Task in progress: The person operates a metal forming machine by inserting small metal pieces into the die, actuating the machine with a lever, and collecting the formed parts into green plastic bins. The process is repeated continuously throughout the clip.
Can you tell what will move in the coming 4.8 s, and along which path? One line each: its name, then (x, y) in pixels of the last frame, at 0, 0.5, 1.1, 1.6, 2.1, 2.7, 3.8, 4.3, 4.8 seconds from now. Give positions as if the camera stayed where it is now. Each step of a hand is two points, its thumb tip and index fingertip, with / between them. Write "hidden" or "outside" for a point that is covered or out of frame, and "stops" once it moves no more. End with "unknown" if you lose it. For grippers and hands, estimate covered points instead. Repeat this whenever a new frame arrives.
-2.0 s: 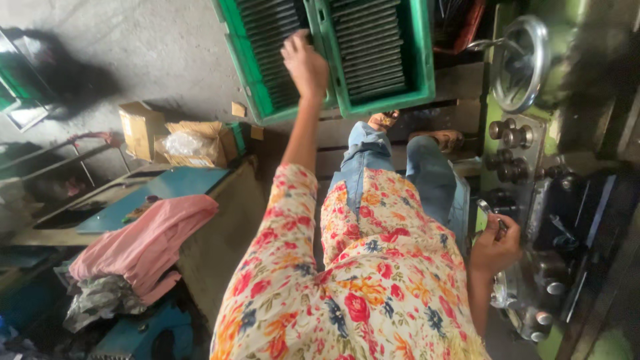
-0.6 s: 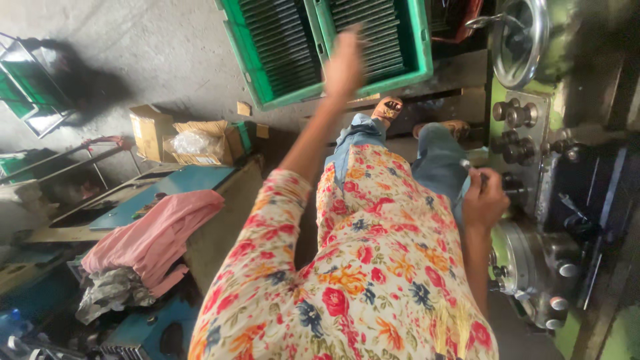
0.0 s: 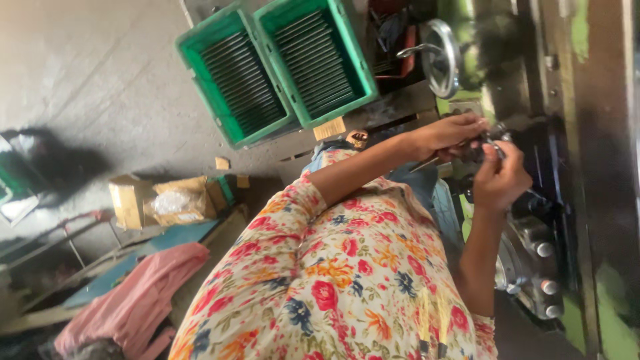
steel rod: (445, 154) (492, 173) (452, 148) (415, 160) (424, 164) (449, 169) (618, 180) outside outside
small metal ring clamp with screw: (490, 144) (498, 169) (466, 176) (458, 148) (469, 156) (492, 170) outside outside outside
left hand: (484, 125)/(486, 133) (496, 184)/(520, 156) (476, 183)/(489, 166) (461, 144)/(452, 148) (475, 158)/(460, 165) (489, 182)/(480, 182) outside/(624, 184) outside outside
right hand: (490, 143)/(498, 144) (510, 188)/(498, 179) (460, 177)/(455, 190) (463, 162)/(470, 156) (467, 176)/(473, 160) (493, 203)/(498, 192) (639, 207)/outside outside outside

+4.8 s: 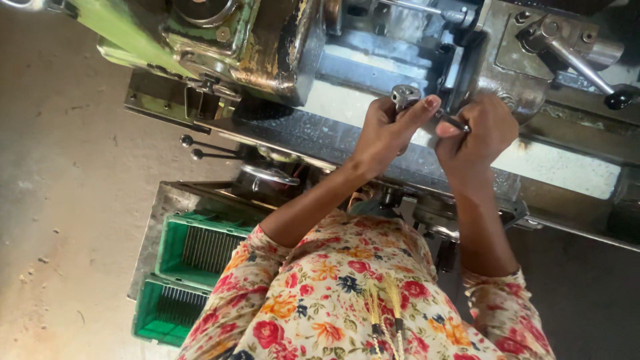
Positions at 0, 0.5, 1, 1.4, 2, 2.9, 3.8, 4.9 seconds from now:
steel rod: (398, 125) (401, 124) (415, 36) (408, 27) (398, 33) (399, 21) (410, 12) (411, 4)
steel rod: (412, 6) (412, 6) (406, 10) (413, 17) (399, 19) (401, 24) (405, 16) (224, 170)
small metal ring clamp with screw: (407, 97) (420, 79) (380, 22) (375, 25) (368, 30) hidden hidden hidden
steel lever with black knob: (582, 68) (582, 68) (567, 71) (551, 77) (566, 68) (571, 69) (569, 73) (582, 61)
left hand: (431, 104)/(407, 129) (441, 80)/(422, 106) outside/(413, 2) (410, 6)/outside outside outside/(380, 2) outside (239, 156)/(238, 156)
right hand: (441, 113)/(467, 122) (472, 110)/(470, 117) (584, 105)/(602, 103) (558, 116)/(580, 117) (589, 99)/(599, 96) (597, 96)/(604, 90) (588, 100)/(595, 94) (438, 166)/(449, 161)

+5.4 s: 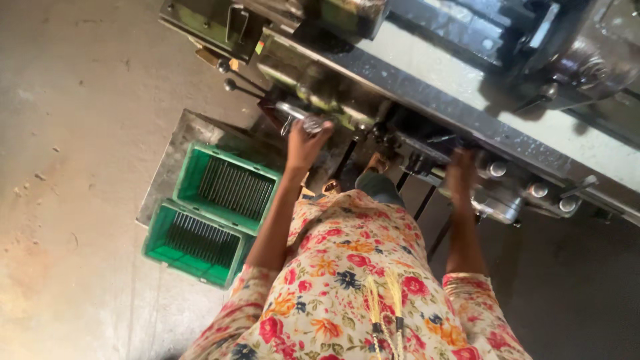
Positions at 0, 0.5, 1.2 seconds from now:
steel rod: (311, 126) (319, 136) (302, 155)
small metal ring clamp with screw: (312, 124) (320, 134) (303, 154)
left hand: (332, 123)/(321, 120) (334, 121)/(332, 136) (314, 137)/(308, 144)
right hand: (457, 137)/(458, 140) (354, 126)/(347, 134) (334, 132)/(336, 145)

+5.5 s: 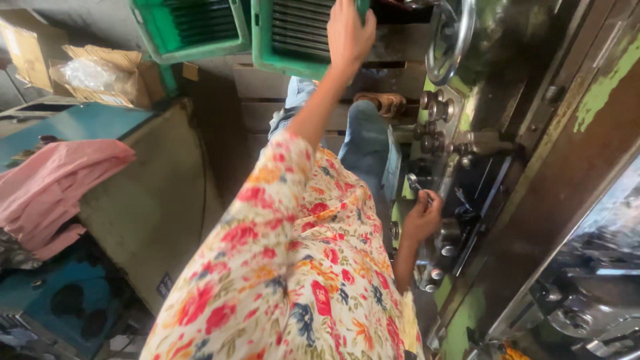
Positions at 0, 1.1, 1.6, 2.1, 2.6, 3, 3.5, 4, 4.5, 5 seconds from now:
green plastic bin of rods: (192, 22) (192, 22) (192, 22) (186, 27) (206, 29) (211, 30) (212, 18) outside stops
green plastic bin of rods: (305, 28) (322, 10) (329, 5) stops
small metal ring clamp with screw: (415, 185) (419, 169) (422, 150) (408, 158) (414, 141) (405, 141) (400, 151) (411, 168) (398, 175) (437, 160)
left hand: (369, 1)/outside (307, 38)/(313, 65) (232, 26)/(247, 74) (223, 19)/(233, 25) (245, 52)/(253, 60) (242, 54)/(255, 62) (242, 38)/(259, 44) (245, 21)/(251, 10) (240, 36)/(251, 12) (377, 59)/(392, 59)
right hand: (423, 191)/(425, 191) (426, 175)/(427, 178) (431, 154)/(432, 157) (417, 162)/(421, 164) (423, 145)/(426, 146) (414, 145)/(417, 145) (408, 156)/(410, 159) (418, 172)/(420, 176) (405, 180)/(407, 182) (444, 179)/(445, 178)

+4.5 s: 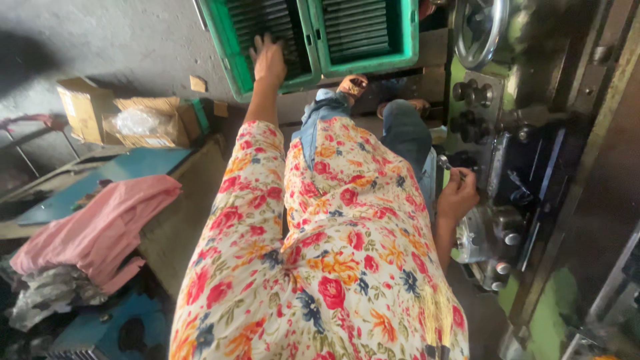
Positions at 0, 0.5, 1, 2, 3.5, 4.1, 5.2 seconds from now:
steel rod: hidden (401, 58) (542, 172) outside outside outside outside
small metal ring clamp with screw: (446, 164) (492, 135) (572, 189) (625, 263) outside hidden hidden
left hand: (278, 57)/(286, 35) (414, 51)/(428, 49) (576, 174)/(565, 187) (638, 281)/outside outside outside outside
right hand: (455, 167)/(456, 170) (504, 152)/(504, 151) (563, 214)/(567, 215) (603, 289)/(593, 267) (626, 305)/(634, 315) (615, 295)/(615, 306) (635, 310)/(639, 315)

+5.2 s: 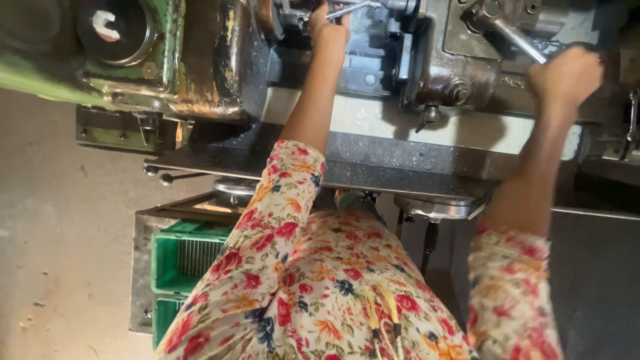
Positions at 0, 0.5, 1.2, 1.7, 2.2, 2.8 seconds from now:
steel rod: (350, 9) (342, 10) (332, 62) (257, 194) (272, 218) (251, 238)
small metal ring clamp with screw: hidden hidden hidden (257, 192) (274, 215) (291, 252)
left hand: outside outside (324, 10)/(324, 13) (274, 186)/(262, 185) (282, 206)/(282, 208) (292, 249)/(277, 253)
right hand: (547, 68)/(558, 62) (545, 64)/(551, 56) (424, 181)/(428, 177) (363, 187)/(364, 178) (303, 197)/(299, 211) (295, 237)/(307, 251)

